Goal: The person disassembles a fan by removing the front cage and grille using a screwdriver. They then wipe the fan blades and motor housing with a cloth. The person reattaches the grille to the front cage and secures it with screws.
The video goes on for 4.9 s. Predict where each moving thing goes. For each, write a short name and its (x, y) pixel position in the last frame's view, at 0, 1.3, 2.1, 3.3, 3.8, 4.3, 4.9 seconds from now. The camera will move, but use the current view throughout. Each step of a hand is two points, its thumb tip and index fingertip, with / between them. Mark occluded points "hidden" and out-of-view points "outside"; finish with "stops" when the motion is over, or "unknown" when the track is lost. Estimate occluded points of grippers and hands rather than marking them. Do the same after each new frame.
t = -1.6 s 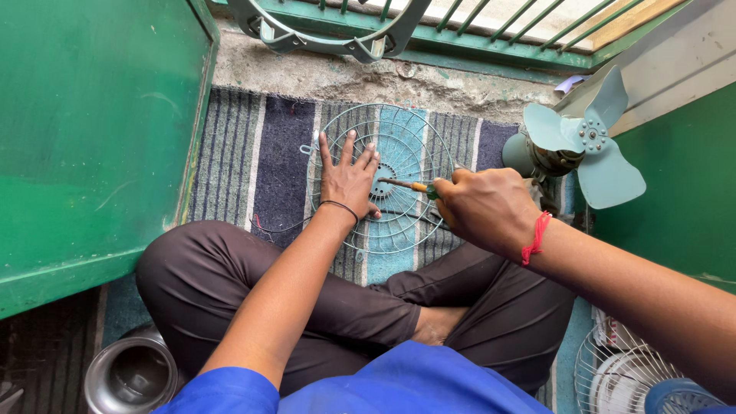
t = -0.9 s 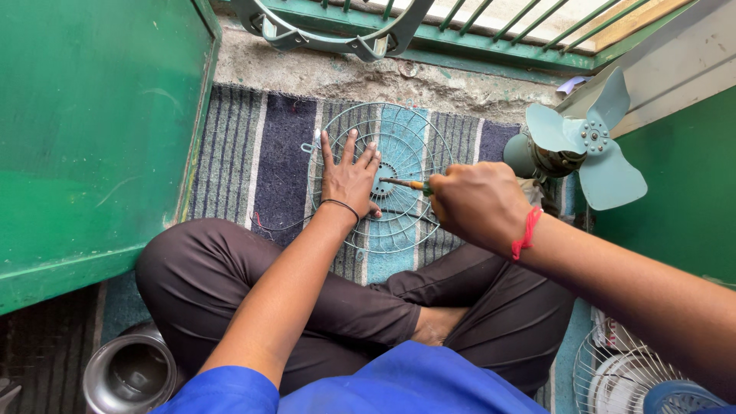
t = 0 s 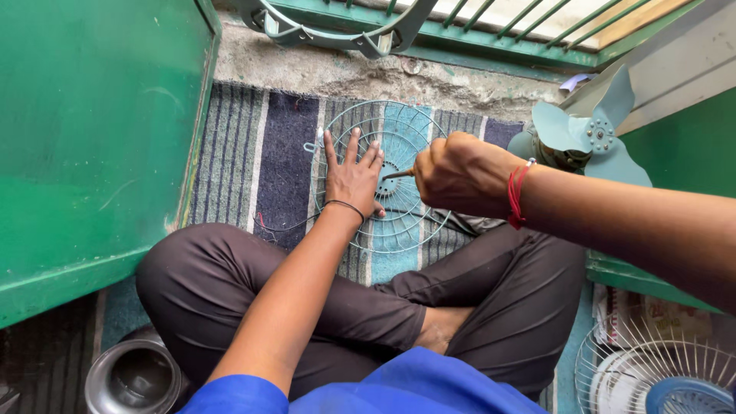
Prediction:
green-handled screwdriver: (416, 171) (426, 175) (502, 181) (448, 164) stops
light blue wire fan grille: (386, 177) (386, 177) (386, 177) (387, 183) (384, 187) (401, 182) (401, 182)
off-white dirty rag: (474, 222) (474, 222) (474, 222) (474, 222) (506, 197) (456, 174) (396, 172)
left hand: (381, 221)/(381, 149) (383, 218)/(381, 148) (380, 165)/(333, 107) (286, 173)/(295, 147) (333, 189)/(289, 164) (355, 208)/(337, 147) (336, 191)/(346, 138)
right hand: (436, 179)/(453, 170) (447, 180)/(460, 173) (502, 202)/(510, 201) (451, 201)/(483, 161) (480, 206)/(513, 173) (450, 189)/(459, 148) (384, 226)/(373, 187)

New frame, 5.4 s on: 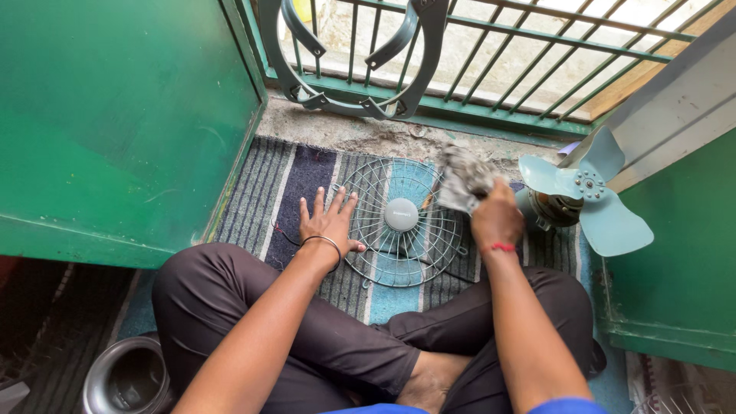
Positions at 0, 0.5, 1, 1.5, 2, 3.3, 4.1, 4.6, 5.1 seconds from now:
light blue wire fan grille: (400, 221) (400, 221) (400, 221) (400, 231) (372, 225) (332, 204) stops
off-white dirty rag: (463, 184) (399, 225) (441, 190) (354, 192) (267, 171) (389, 208) (416, 260) (414, 211) (460, 203)
pinkish-brown cloth: hidden hidden (406, 165) hidden hidden (395, 177) (399, 198) (381, 190) (439, 249)
fan motor with light blue blades: (578, 193) (578, 193) (578, 193) (578, 193) (578, 193) (591, 207) (483, 211) (480, 234) (501, 244)
left hand: (363, 252)/(353, 194) (407, 222)/(392, 203) (428, 220)/(451, 196) (340, 209)/(341, 202) (248, 190)/(214, 143) (365, 208)/(361, 177) (402, 203)/(419, 210) (379, 209)/(370, 203) (503, 243)/(515, 217)
right hand: (489, 197)/(498, 180) (442, 230)/(440, 213) (420, 256)/(465, 208) (437, 221)/(478, 206) (438, 209)/(447, 218) (623, 245)/(610, 234) (558, 226)/(531, 219) (553, 221)/(534, 219) (465, 255)/(517, 202)

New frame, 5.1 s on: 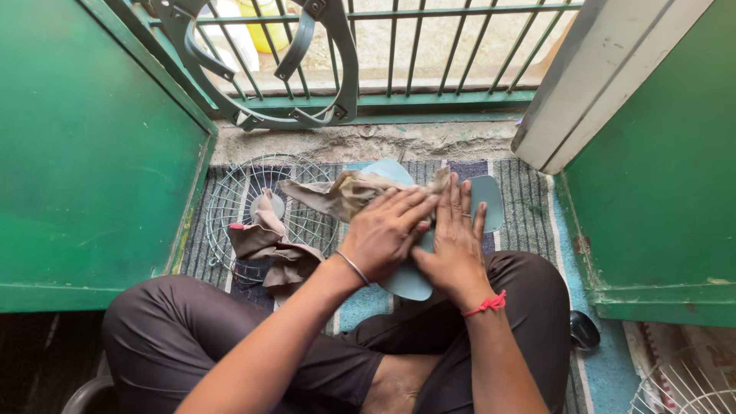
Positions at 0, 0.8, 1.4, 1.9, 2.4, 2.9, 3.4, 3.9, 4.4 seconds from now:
off-white dirty rag: (360, 193) (357, 191) (313, 185) (353, 231) (380, 214) (340, 196) (362, 220) (369, 202) (373, 220)
fan motor with light blue blades: (421, 225) (421, 226) (418, 221) (423, 214) (414, 218) (416, 218) (408, 216) (424, 224) (426, 222)
left hand: (428, 224)/(437, 195) (442, 228)/(451, 190) (294, 146)/(291, 132) (430, 230)/(421, 195) (382, 221)/(381, 199) (333, 179)/(334, 178) (360, 171)/(355, 181) (404, 211)/(403, 167) (364, 258)/(399, 233)
right hand: (411, 242)/(448, 178) (406, 244)/(449, 178) (403, 234)/(462, 170) (442, 217)/(448, 185) (437, 220)/(440, 199) (429, 213)/(434, 185) (418, 210)/(423, 185) (434, 217)/(426, 189) (431, 224)/(428, 193)

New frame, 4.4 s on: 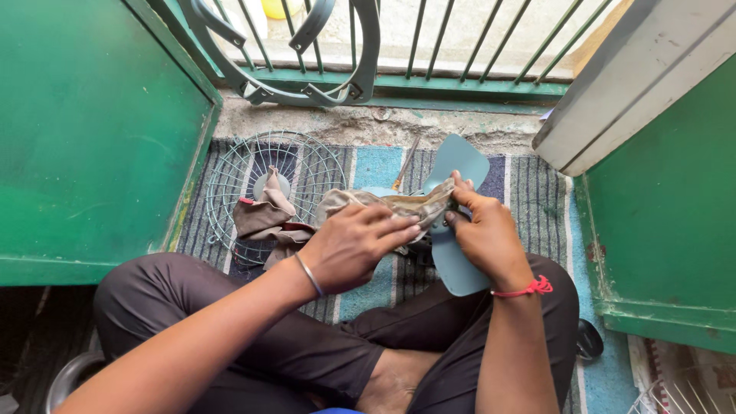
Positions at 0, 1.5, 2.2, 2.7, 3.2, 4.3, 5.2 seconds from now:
off-white dirty rag: (389, 208) (368, 203) (362, 211) (349, 220) (410, 203) (350, 190) (357, 201)
fan motor with light blue blades: (445, 214) (438, 211) (443, 207) (431, 200) stops
left hand: (376, 247)/(416, 224) (443, 256)/(446, 177) (432, 234)/(423, 184) (327, 187)/(321, 159) (438, 188)/(434, 157) (372, 147)/(358, 147) (372, 167)/(357, 149)
right hand: (449, 217)/(449, 183) (439, 230)/(457, 168) (446, 225)/(479, 171) (483, 203)/(494, 183) (430, 221)/(461, 161) (398, 243)/(445, 161) (407, 241)/(445, 165)

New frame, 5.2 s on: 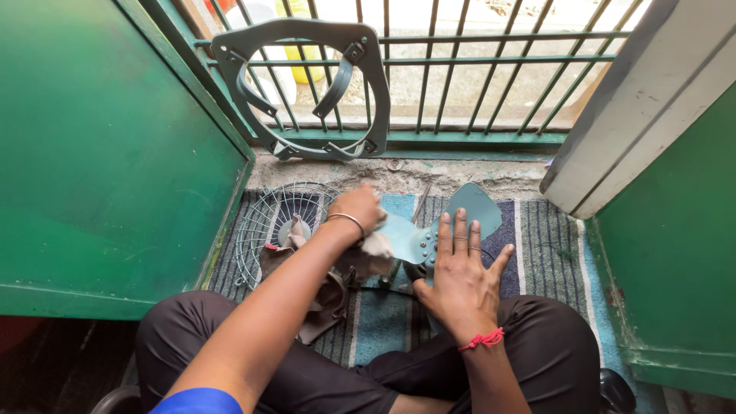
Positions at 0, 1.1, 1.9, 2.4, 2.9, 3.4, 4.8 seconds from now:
off-white dirty rag: (370, 244) (372, 249) (352, 254) (448, 207) (442, 209) (447, 229) (360, 278)
fan motor with light blue blades: (435, 244) (431, 251) (480, 222) (476, 228) (469, 231) (475, 236) (482, 238)
light blue cylindrical motor cover: hidden hidden (435, 239) (445, 252) (427, 249) hidden (447, 258)
left hand: (384, 213)/(370, 196) (374, 203)/(366, 213) (331, 252)/(342, 239) (441, 213)/(437, 202) (444, 209)/(437, 217) (448, 242)/(444, 236) (464, 295)/(433, 228)
right hand: (416, 284)/(450, 212) (423, 297)/(456, 223) (493, 253)/(509, 214) (493, 262)/(500, 222) (487, 267)/(494, 227) (483, 265)/(498, 228) (515, 198)/(527, 217)

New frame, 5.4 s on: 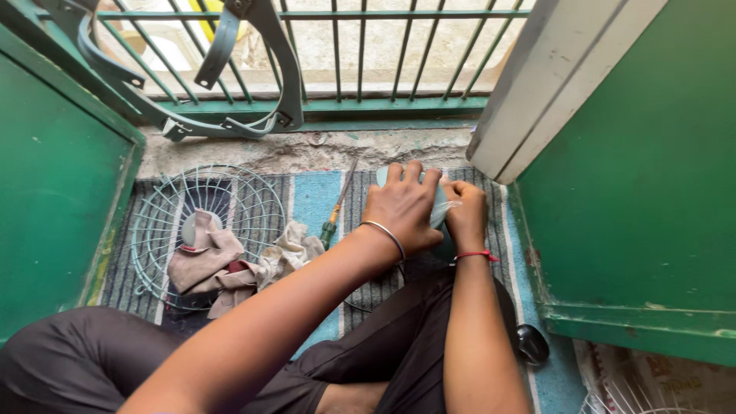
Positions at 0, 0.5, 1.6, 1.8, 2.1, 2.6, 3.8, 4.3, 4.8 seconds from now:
fan motor with light blue blades: (420, 213) (403, 225) (415, 212) stops
light blue cylindrical motor cover: (423, 201) (413, 203) (486, 185) (488, 213) (492, 266) (511, 282) (248, 264) (249, 251) (227, 251)
black power cord: (359, 307) hidden (438, 183) (440, 206) (450, 245) (480, 329) (271, 348) (347, 212) (385, 190)
left hand: (433, 236)/(432, 177) (413, 265)/(377, 192) (416, 250)/(381, 183) (381, 258)/(371, 236) (399, 282)/(387, 242) (431, 382)/(433, 371) (206, 283)/(241, 259) (204, 263)/(244, 251) (187, 269)/(222, 242)
right hand: (445, 174)/(445, 189) (382, 234)/(436, 165) (485, 187)/(527, 150) (498, 223)/(512, 201) (489, 289)/(535, 254) (535, 311)/(537, 271) (305, 264)/(289, 230) (368, 208)/(371, 206) (452, 178)/(446, 181)

